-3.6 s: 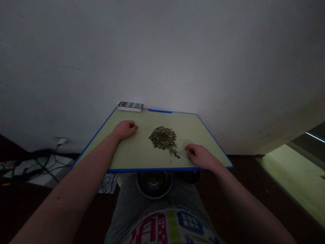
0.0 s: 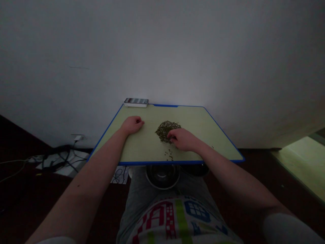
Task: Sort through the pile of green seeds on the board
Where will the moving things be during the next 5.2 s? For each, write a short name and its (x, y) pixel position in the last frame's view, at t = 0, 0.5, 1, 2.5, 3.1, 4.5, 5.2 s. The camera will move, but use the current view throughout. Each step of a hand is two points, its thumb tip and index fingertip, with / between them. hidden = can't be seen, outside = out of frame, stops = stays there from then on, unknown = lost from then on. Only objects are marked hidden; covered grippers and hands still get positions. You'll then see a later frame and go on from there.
clear plastic scraper: (169, 140) (165, 145) (164, 150) (162, 155) (177, 141) (190, 149) (190, 146)
right hand: (172, 140)/(168, 139) (171, 143)/(167, 142) (169, 147)/(165, 146) (167, 153)/(163, 152) (178, 140)/(176, 139) (192, 148)/(190, 147) (194, 145)/(191, 143)

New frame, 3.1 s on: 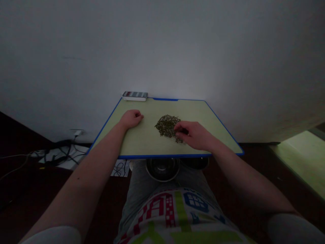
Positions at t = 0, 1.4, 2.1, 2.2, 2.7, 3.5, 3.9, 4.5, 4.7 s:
clear plastic scraper: (176, 134) (189, 143) (190, 140) (190, 139) (189, 145) (179, 140) (165, 145) (164, 149) (175, 141)
right hand: (178, 134)/(175, 133) (192, 142)/(189, 141) (193, 139)/(191, 137) (194, 138)/(192, 136) (193, 145)/(190, 142) (183, 141)/(181, 139) (170, 143)/(164, 141) (169, 146)/(162, 145) (182, 139)/(177, 137)

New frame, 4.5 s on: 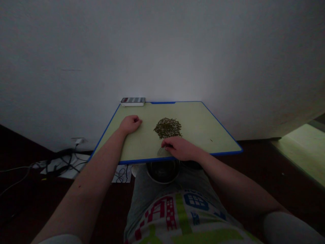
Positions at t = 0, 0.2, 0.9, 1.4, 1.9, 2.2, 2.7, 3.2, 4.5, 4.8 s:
clear plastic scraper: (163, 152) (174, 143) (186, 136) (187, 146) (196, 127) (192, 130) (188, 139) stops
right hand: (168, 148)/(162, 148) (180, 140)/(175, 139) (189, 138)/(186, 133) (191, 146)/(187, 142) (201, 127)/(196, 125) (197, 131)/(192, 127) (194, 138)/(188, 135) (192, 139)/(186, 137) stops

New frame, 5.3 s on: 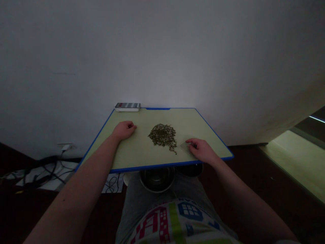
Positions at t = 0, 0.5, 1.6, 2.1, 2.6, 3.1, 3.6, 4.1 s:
clear plastic scraper: (185, 146) (182, 147) (190, 138) (190, 138) (185, 138) (181, 146) (187, 143) (185, 142)
right hand: (188, 146)/(184, 142) (187, 147)/(183, 143) (195, 136)/(192, 134) (194, 135)/(190, 132) (189, 137)/(186, 135) (186, 146)/(181, 143) (192, 143)/(188, 141) (189, 142)/(186, 139)

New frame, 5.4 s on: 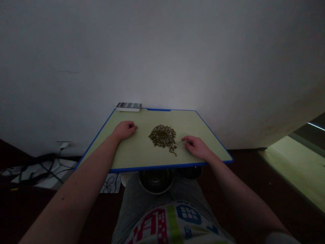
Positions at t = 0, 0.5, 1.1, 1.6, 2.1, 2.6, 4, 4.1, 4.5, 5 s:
clear plastic scraper: (181, 144) (182, 145) (191, 141) (182, 141) (180, 142) (183, 146) (183, 150) stops
right hand: (186, 144)/(182, 141) (187, 145)/(182, 142) (196, 140)/(193, 137) (187, 140)/(183, 138) (184, 141)/(179, 139) (185, 145)/(179, 143) (186, 148)/(180, 145) stops

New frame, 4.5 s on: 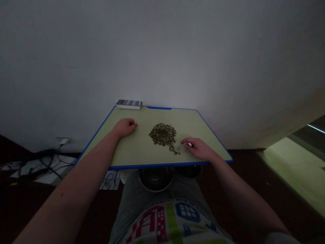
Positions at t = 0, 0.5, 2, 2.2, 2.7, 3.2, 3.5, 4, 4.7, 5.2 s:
clear plastic scraper: (182, 148) (181, 148) (185, 144) (184, 146) (180, 145) (180, 145) (180, 143) (187, 140) (184, 143) (186, 140)
right hand: (186, 146)/(180, 144) (186, 147)/(180, 145) (190, 143)/(186, 141) (188, 145)/(184, 143) (185, 144)/(182, 142) (185, 144)/(181, 141) (184, 143)/(180, 140) (191, 139)/(189, 136) (187, 140)/(184, 137) (190, 139)/(187, 137)

